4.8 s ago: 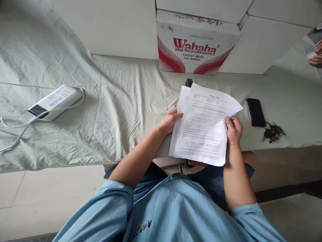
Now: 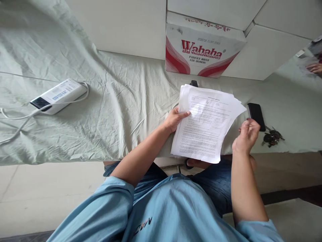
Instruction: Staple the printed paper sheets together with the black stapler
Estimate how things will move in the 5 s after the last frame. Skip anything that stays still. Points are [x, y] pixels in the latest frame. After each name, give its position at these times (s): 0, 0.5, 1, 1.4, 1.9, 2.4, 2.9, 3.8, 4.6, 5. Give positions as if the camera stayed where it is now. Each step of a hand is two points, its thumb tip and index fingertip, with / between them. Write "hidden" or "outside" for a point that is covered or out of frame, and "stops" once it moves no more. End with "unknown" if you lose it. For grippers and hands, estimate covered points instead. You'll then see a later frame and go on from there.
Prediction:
stack of printed paper sheets: [204, 124] [204, 124] [204, 125] [201, 127] [204, 127] [204, 128] [204, 129] [204, 129] [202, 123] [203, 108]
left hand: [193, 112]/[189, 111] [189, 107]/[189, 111] [193, 111]/[191, 114] [192, 112]/[191, 114] [187, 105]/[190, 115] [196, 113]/[197, 117] [194, 111]/[197, 117] [194, 112]/[198, 117] [188, 105]/[188, 110] [178, 101]/[184, 103]
right hand: [245, 122]/[241, 122] [228, 121]/[227, 125] [227, 121]/[229, 123] [223, 122]/[226, 120] [228, 121]/[228, 123] [228, 122]/[227, 123] [227, 122]/[227, 123] [229, 121]/[228, 123] [228, 124]/[228, 125] [217, 153]/[215, 146]

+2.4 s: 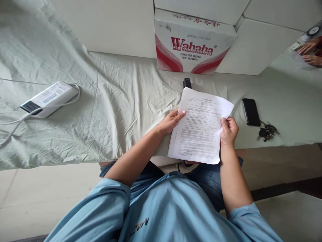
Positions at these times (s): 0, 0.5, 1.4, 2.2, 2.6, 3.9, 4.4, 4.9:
stack of printed paper sheets: [198, 126] [198, 126] [198, 126] [196, 121] [196, 106] [221, 126] [212, 123] [229, 121]
left hand: [187, 110]/[191, 114] [186, 108]/[191, 114] [187, 109]/[192, 115] [180, 103]/[182, 108] [171, 99]/[178, 101] [183, 118]/[185, 114] [182, 109]/[175, 114] [187, 109]/[187, 108]
right hand: [222, 118]/[222, 120] [221, 118]/[222, 120] [223, 118]/[223, 119] [222, 120]/[223, 121] [211, 149]/[210, 142] [226, 133]/[230, 128] [219, 145]/[219, 137] [230, 147]/[232, 139]

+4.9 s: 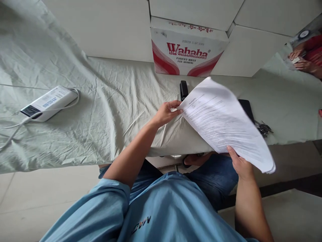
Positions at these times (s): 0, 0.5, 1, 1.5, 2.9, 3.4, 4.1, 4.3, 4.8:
stack of printed paper sheets: [224, 121] [216, 123] [212, 127] [212, 122] [206, 122] [195, 114] [197, 115] stops
left hand: [183, 111]/[184, 110] [181, 107]/[181, 111] [173, 102]/[179, 94] [177, 104]/[185, 90] [192, 110]/[192, 115] [182, 105]/[180, 106] [173, 98]/[176, 98] stops
right hand: [226, 147]/[228, 139] [222, 145]/[224, 138] [211, 146]/[213, 141] [208, 141]/[212, 135] [196, 147]/[196, 140] [221, 106]/[218, 101] [218, 103]/[220, 101] stops

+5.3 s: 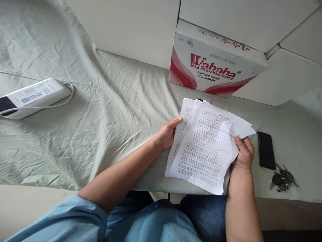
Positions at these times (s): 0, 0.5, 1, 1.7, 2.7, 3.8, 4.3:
left hand: [184, 119]/[190, 118] [185, 131]/[190, 122] [184, 133]/[189, 122] [184, 133]/[189, 122] [186, 127]/[189, 122] [190, 122]/[191, 123] [191, 128]/[191, 129]
right hand: [236, 136]/[236, 132] [235, 137]/[234, 132] [234, 137]/[234, 133] [234, 136]/[234, 132] [232, 138]/[232, 133] [237, 135]/[238, 138] [232, 134]/[236, 134]

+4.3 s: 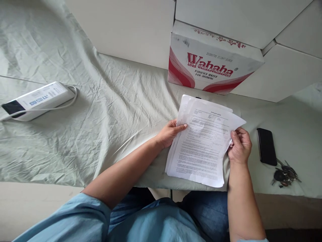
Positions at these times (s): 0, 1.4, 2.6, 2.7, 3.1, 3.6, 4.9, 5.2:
stack of printed paper sheets: [203, 141] [203, 142] [202, 143] [202, 143] [202, 142] [203, 141] [237, 151] [224, 156]
left hand: [190, 125]/[190, 126] [191, 123]/[194, 131] [193, 124]/[193, 133] [193, 125]/[193, 133] [194, 125]/[192, 133] [192, 124]/[194, 133] [182, 127]/[184, 108] [190, 136]/[184, 136]
right hand: [232, 131]/[235, 130] [229, 132]/[230, 132] [233, 133]/[235, 136] [232, 133]/[236, 136] [233, 133]/[236, 135] [231, 134]/[231, 128] [248, 177]/[258, 170] [237, 175]/[244, 169]

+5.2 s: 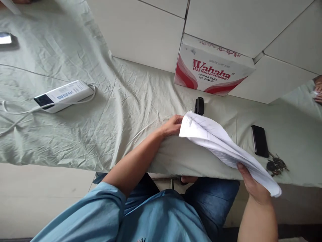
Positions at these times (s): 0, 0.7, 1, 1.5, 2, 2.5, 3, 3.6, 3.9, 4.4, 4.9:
stack of printed paper sheets: [224, 146] [213, 149] [217, 148] [224, 147] [226, 146] [224, 146] [222, 148] [216, 144] [210, 142] [209, 136] [213, 132]
left hand: [195, 127]/[189, 130] [189, 122]/[192, 115] [187, 121]/[186, 109] [184, 118]/[184, 110] [182, 120]/[191, 109] [191, 123]/[203, 111] [191, 124]/[203, 112] [203, 124]/[203, 130] [201, 122]/[198, 124] [198, 117]/[196, 118] [191, 111]/[194, 115]
right hand: [235, 163]/[240, 158] [218, 170]/[217, 164] [222, 171]/[221, 165] [225, 169]/[225, 168] [223, 167]/[223, 165] [219, 166]/[218, 165] [215, 168]/[216, 162] unknown

